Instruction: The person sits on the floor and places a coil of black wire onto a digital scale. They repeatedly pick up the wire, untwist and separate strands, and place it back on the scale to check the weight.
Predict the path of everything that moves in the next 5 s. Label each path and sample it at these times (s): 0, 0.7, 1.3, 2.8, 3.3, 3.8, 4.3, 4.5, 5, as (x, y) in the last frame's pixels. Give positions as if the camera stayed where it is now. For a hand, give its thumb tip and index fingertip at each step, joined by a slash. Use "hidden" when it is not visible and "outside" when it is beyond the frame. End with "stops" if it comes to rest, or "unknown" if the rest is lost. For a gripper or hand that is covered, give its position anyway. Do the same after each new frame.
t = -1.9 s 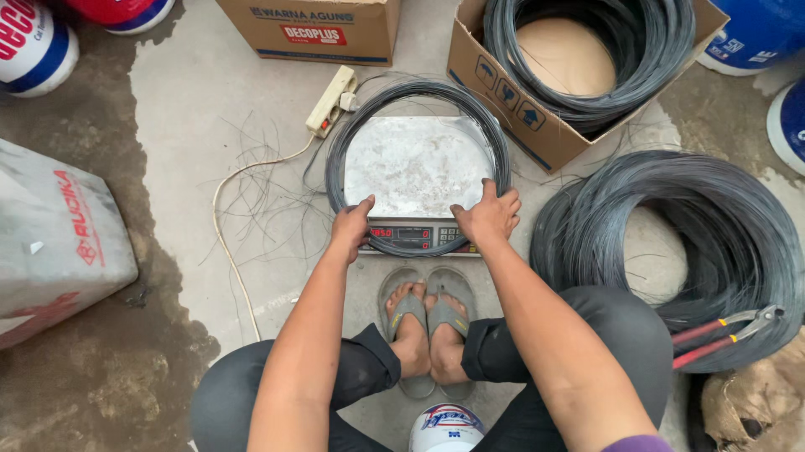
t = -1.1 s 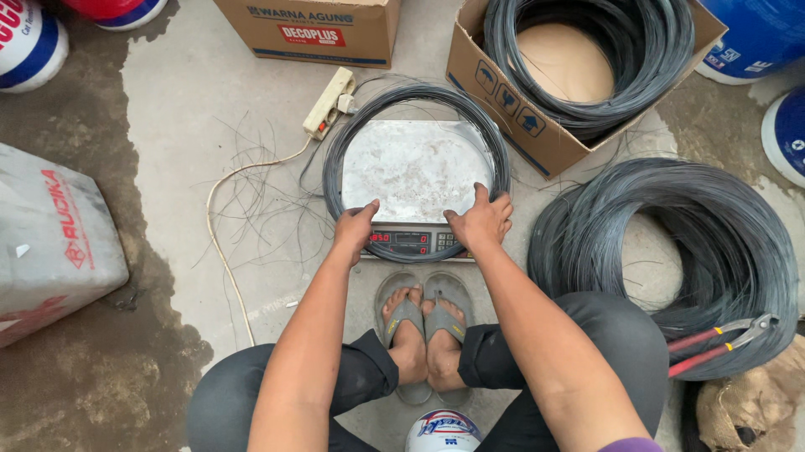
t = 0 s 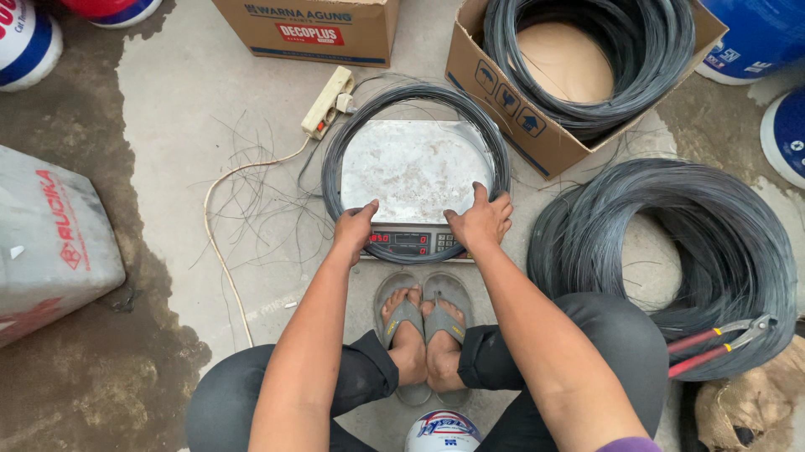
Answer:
small coil of black wire: (415, 173) (416, 173) (417, 171) (468, 105) (479, 148) (544, 206) (572, 198) (552, 199) (509, 195)
left hand: (378, 202)/(366, 214) (378, 202)/(366, 213) (360, 220)/(321, 215) (427, 122)/(423, 159) (452, 136)/(430, 160) (521, 152)/(491, 162) (482, 173)/(467, 159) (502, 179)/(501, 136) (498, 170)/(489, 154)
right hand: (447, 213)/(476, 188) (445, 213)/(474, 188) (471, 204)/(516, 184) (461, 180)/(490, 193) (560, 107)/outside (637, 181)/(653, 153) (656, 186)/(674, 177) (609, 192)/(624, 178) (607, 210)/(630, 139)

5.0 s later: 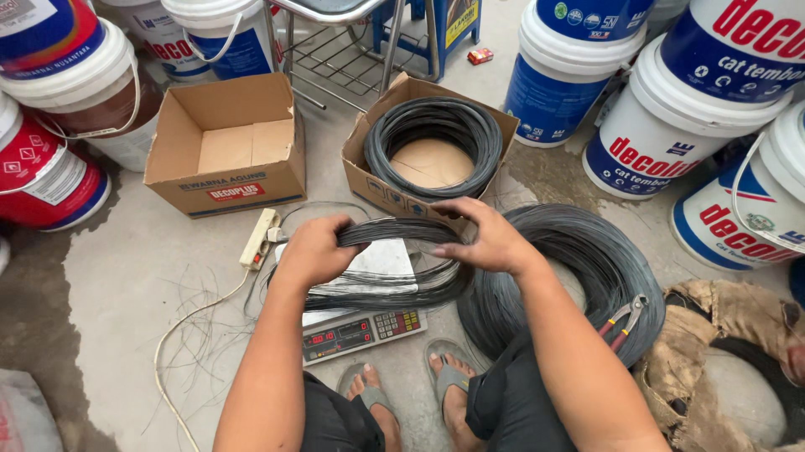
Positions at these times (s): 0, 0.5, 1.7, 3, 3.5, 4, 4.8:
small coil of black wire: (375, 264) (373, 257) (388, 221) (375, 242) (362, 252) (365, 248) (353, 242)
left hand: (361, 249)/(356, 241) (351, 246)/(345, 237) (320, 211)/(310, 209) (340, 236)/(335, 229) (332, 257)/(330, 245) (340, 250)/(340, 219) (302, 234)/(299, 229)
right hand: (435, 254)/(434, 208) (450, 224)/(447, 218) (480, 218)/(486, 199) (458, 242)/(462, 189) (448, 235)/(444, 210) (435, 253)/(433, 206) (431, 246)/(428, 209)

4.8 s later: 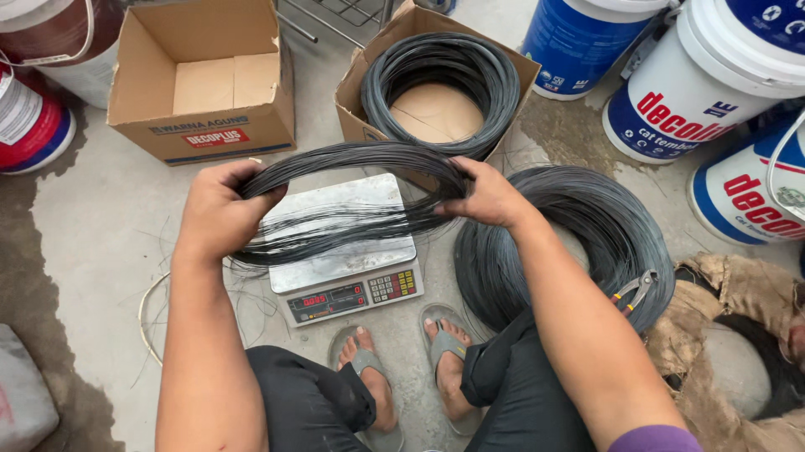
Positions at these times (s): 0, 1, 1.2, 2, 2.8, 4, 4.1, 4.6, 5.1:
small coil of black wire: (346, 205) (343, 233) (341, 234) (344, 232) (353, 235) (357, 239) (357, 238) (352, 238) (361, 234)
left hand: (286, 195)/(282, 189) (351, 207)/(347, 189) (354, 209)/(351, 194) (359, 199)/(365, 183) (394, 223)/(381, 195) (388, 227)/(386, 201) (388, 230)/(387, 201) (393, 228)/(378, 192) (396, 215)/(390, 172)
right hand: (434, 213)/(433, 168) (428, 220)/(420, 150) (464, 202)/(460, 168) (450, 200)/(451, 191) (451, 152)/(452, 152) (396, 198)/(382, 188) (398, 200)/(387, 196) (394, 188)/(386, 185) (408, 178)/(404, 175)

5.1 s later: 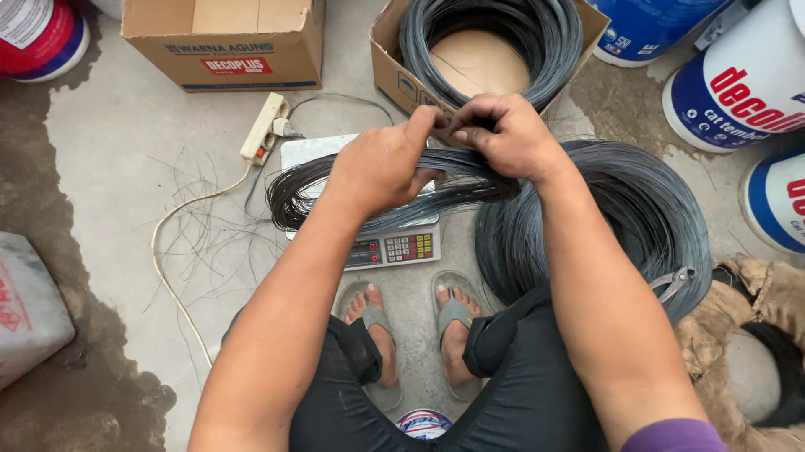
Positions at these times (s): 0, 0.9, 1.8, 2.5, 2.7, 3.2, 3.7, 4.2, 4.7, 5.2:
small coil of black wire: (392, 192) (394, 184) (462, 234) (453, 208) (434, 227) (454, 284) (473, 247) (412, 236) (414, 194) (400, 182)
left hand: (435, 176)/(435, 126) (407, 160)/(394, 151) (485, 210)/(487, 166) (488, 183)/(470, 152) (491, 180)/(462, 169) (497, 238)/(526, 164) (520, 238)/(531, 185) (470, 178)/(478, 133) (443, 144)/(441, 118) (439, 138)/(437, 117)
right hand: (452, 135)/(448, 131) (448, 152)/(457, 139) (549, 145)/(570, 117) (440, 219)/(440, 221) (485, 223)/(483, 219) (530, 181)/(525, 182) (539, 163)/(543, 167) (517, 227)/(515, 225) (427, 138)/(436, 140) (445, 156)/(448, 151)

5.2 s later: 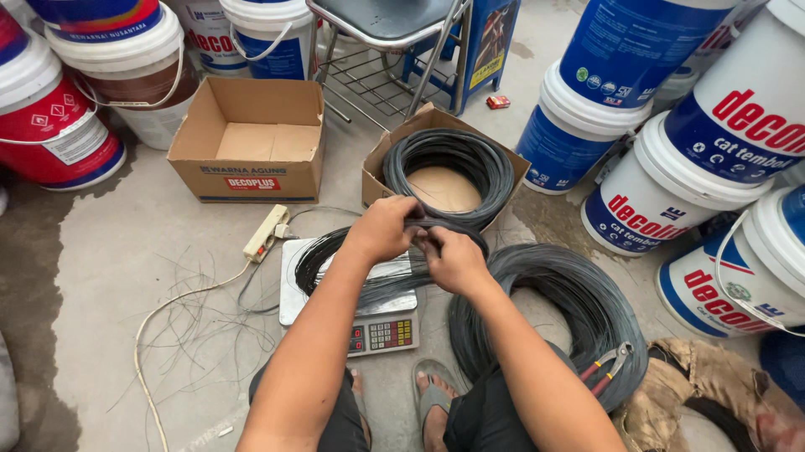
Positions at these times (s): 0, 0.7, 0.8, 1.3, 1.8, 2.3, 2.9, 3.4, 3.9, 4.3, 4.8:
small coil of black wire: (390, 264) (383, 265) (383, 266) (373, 269) (384, 268) (380, 271) (376, 269) (383, 273) stops
left hand: (419, 231)/(418, 218) (414, 250)/(398, 227) (418, 252)/(412, 229) (408, 244)/(399, 231) (403, 238)/(398, 229) (410, 254)/(407, 229) (392, 238)/(391, 227) (412, 254)/(412, 229) (404, 239)/(397, 227) (408, 238)/(405, 235) (416, 256)/(417, 230)
right hand: (424, 244)/(425, 243) (410, 221)/(412, 217) (409, 220)/(409, 218) (425, 262)/(415, 251) (394, 253)/(390, 259) (403, 226)/(402, 221) (393, 260)/(394, 261) (408, 227)/(409, 220) (403, 270)/(415, 248) (418, 244)/(424, 247) (408, 233)/(413, 215)

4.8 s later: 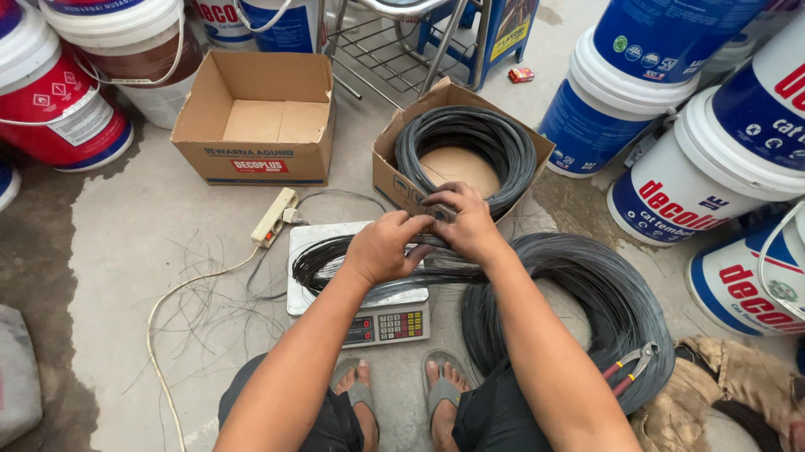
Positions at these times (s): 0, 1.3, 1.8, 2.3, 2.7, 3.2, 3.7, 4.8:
small coil of black wire: (392, 264) (390, 262) (391, 261) (390, 261) (391, 262) (391, 275) (384, 267) (368, 263)
left hand: (428, 248)/(430, 220) (415, 232)/(417, 209) (417, 230)/(415, 209) (417, 229)/(412, 207) (410, 227)/(403, 198) (411, 258)/(416, 225) (395, 247)/(393, 218) (377, 236)/(377, 237)
right hand: (420, 222)/(426, 203) (412, 228)/(440, 212) (418, 219)/(426, 222) (420, 219)/(426, 216) (414, 222)/(413, 212) (413, 252)/(412, 248) (392, 243)/(410, 225) (439, 228)/(449, 216)

